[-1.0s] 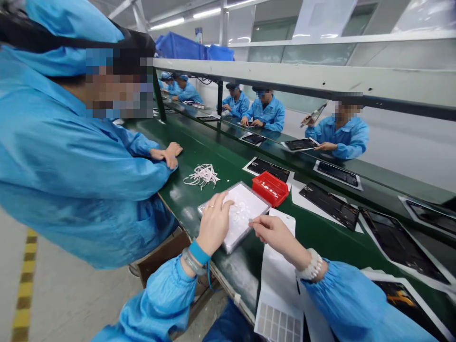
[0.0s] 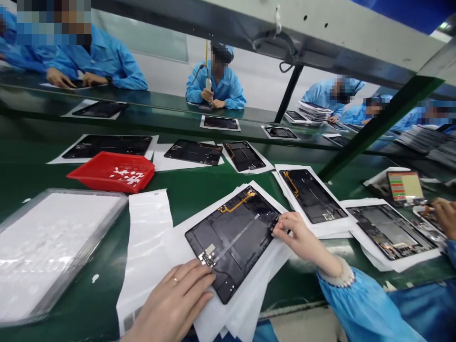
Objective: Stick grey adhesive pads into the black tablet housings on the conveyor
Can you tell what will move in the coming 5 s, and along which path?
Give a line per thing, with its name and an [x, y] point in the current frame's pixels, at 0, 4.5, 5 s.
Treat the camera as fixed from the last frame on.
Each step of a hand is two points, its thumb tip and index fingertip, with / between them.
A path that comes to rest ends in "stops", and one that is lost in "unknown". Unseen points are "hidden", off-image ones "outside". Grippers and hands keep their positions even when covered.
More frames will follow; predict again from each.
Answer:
white backing sheet of grey pads: [146, 256] [146, 256] [161, 235]
left hand: [210, 290]/[216, 279] [169, 323]/[166, 281] [168, 281]/[156, 288]

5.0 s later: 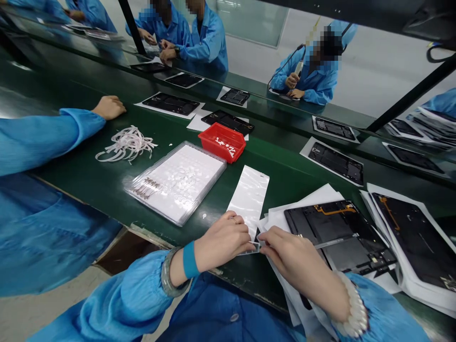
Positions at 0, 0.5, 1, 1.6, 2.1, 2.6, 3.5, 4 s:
white backing sheet of grey pads: [247, 204] [243, 216] stops
small grey adhesive pad: [258, 244] [316, 231] [302, 241] [300, 242] [299, 243] [300, 242] hidden hidden
left hand: [254, 245]/[243, 244] [263, 260]/[257, 232] [291, 255]/[296, 250] [291, 257]/[296, 248] [290, 262]/[298, 246] [290, 263]/[301, 245] [295, 252]/[298, 244] [297, 259]/[301, 246]
right hand: [266, 246]/[261, 246] [312, 231]/[310, 238] [306, 237]/[305, 245] [304, 239]/[304, 248] [304, 239]/[305, 249] [305, 239]/[305, 248] [323, 233]/[319, 236] [323, 232]/[318, 236]

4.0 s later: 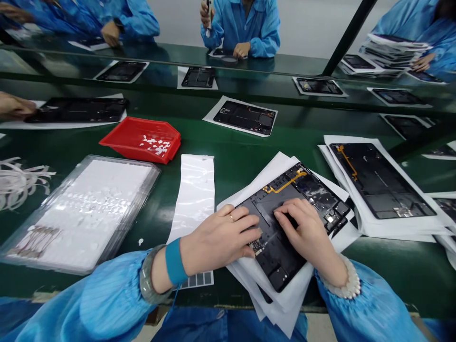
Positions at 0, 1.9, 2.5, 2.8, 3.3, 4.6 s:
left hand: [255, 253]/[256, 237] [3, 225]/[19, 231] outside/[34, 235] [4, 247]/[36, 228] [27, 230]/[53, 210] [256, 281]/[263, 262]

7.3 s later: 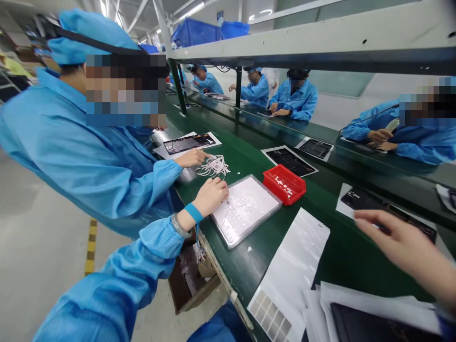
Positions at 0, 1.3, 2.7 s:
left hand: [227, 193]/[226, 197] [243, 217]/[242, 224] [308, 296]/[298, 302]
right hand: [342, 224]/[338, 222] [236, 223]/[241, 228] [310, 291]/[308, 297]

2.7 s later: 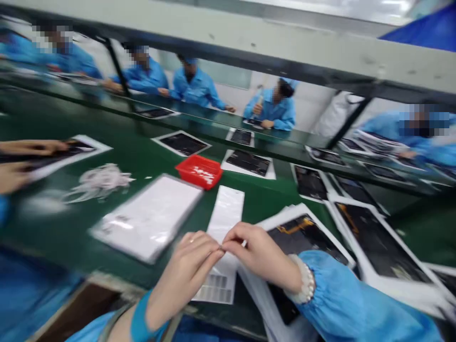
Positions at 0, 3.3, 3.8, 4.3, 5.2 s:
black tablet housing on white paper: [306, 252] [306, 252] [306, 252] [306, 252] [314, 236]
black tablet housing on white paper: [311, 182] [325, 183] [321, 166] [387, 234] [374, 229]
right hand: [225, 247]/[224, 252] [341, 183]/[343, 182] [338, 166]/[344, 163] [433, 244]/[429, 247] [351, 214]/[357, 216]

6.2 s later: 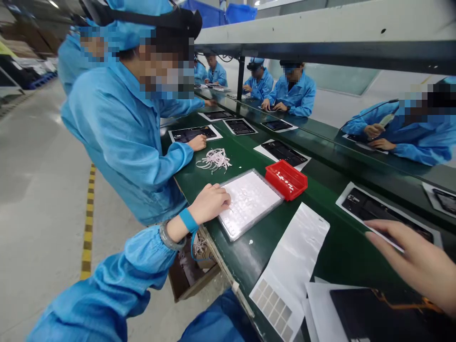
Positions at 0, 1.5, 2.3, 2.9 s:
left hand: [228, 204]/[227, 207] [246, 208]/[249, 208] [302, 257]/[292, 272] outside
right hand: [358, 239]/[354, 229] [248, 211]/[246, 214] [305, 262]/[300, 266] outside

